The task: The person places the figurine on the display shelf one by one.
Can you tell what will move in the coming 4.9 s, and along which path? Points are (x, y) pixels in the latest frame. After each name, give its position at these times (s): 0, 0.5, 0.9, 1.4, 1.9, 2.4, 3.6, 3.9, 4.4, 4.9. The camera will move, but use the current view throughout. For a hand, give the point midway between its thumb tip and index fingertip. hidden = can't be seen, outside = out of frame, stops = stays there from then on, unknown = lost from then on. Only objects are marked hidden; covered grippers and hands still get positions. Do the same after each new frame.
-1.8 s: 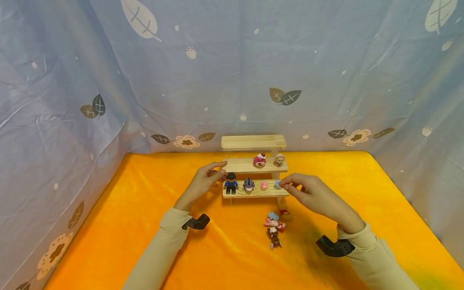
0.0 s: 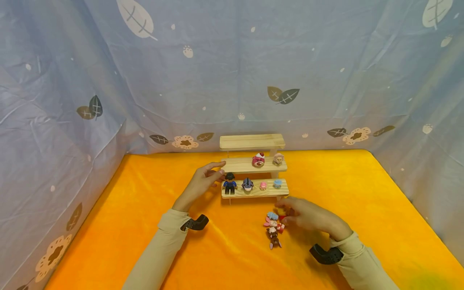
yellow Winnie the Pooh figurine: (281, 213) (282, 213) (282, 212) (280, 211) (277, 207) (272, 193) (256, 157) (255, 144) (248, 137) (243, 136)
right hand: (281, 216) (281, 219) (280, 218) (277, 214) (275, 209) (271, 192) (257, 153) (257, 139) (250, 132) (244, 132)

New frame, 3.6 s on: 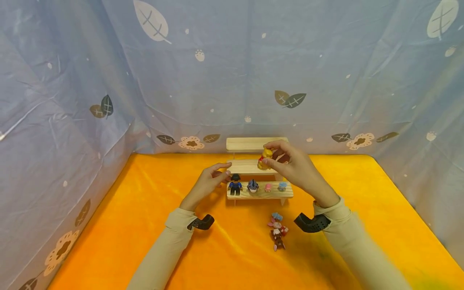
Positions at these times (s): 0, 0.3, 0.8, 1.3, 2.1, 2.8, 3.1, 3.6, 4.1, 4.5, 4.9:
yellow Winnie the Pooh figurine: (265, 159) (265, 146) (259, 139) (253, 138) (249, 135) (247, 141) (247, 145) (247, 151) (247, 156) stops
right hand: (265, 155) (265, 142) (258, 135) (253, 134) (249, 131) (245, 140) (244, 144) (245, 149) (246, 156) stops

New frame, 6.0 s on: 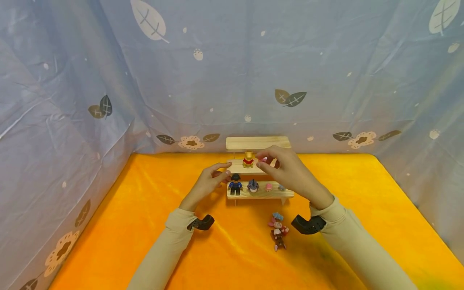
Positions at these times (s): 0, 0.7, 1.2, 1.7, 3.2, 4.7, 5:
right hand: (257, 162) (270, 189) (277, 207) (276, 215) (279, 220) (272, 215) (271, 216)

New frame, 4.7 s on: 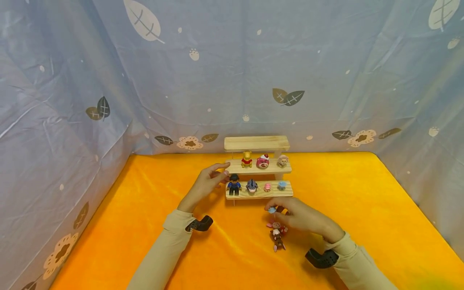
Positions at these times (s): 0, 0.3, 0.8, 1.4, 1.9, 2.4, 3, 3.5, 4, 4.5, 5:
small light blue figurine: (273, 210) (272, 211) (270, 212) (274, 203) (275, 177) (277, 149) (277, 133) (277, 121) (276, 112) (276, 115) (276, 121)
right hand: (271, 215) (270, 216) (269, 215) (272, 203) (275, 179) (277, 149) (277, 133) (277, 121) (277, 112) (277, 114) (277, 122)

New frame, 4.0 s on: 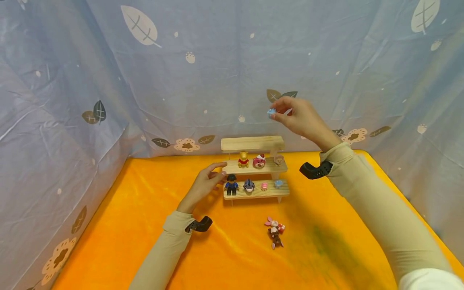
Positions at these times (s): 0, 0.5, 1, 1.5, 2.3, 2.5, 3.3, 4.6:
small light blue figurine: (271, 113) (272, 115) (272, 121) (272, 127) (272, 138) stops
right hand: (272, 113) (272, 115) (272, 122) (274, 128) (273, 136) (274, 136) (276, 129) (278, 177)

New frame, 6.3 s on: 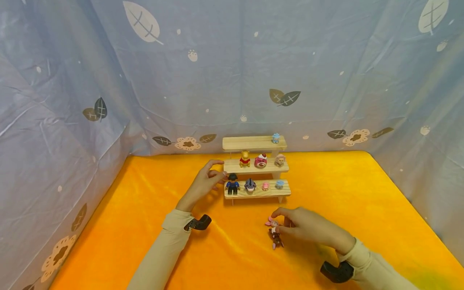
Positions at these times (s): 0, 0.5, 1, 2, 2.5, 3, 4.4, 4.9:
brown and white figurine: (276, 239) (275, 233) (274, 234) (273, 231) (273, 231) (273, 229) (270, 224) (269, 209)
right hand: (275, 227) (273, 240) (275, 239) (272, 229) (273, 225) (269, 229) (269, 225) (270, 210)

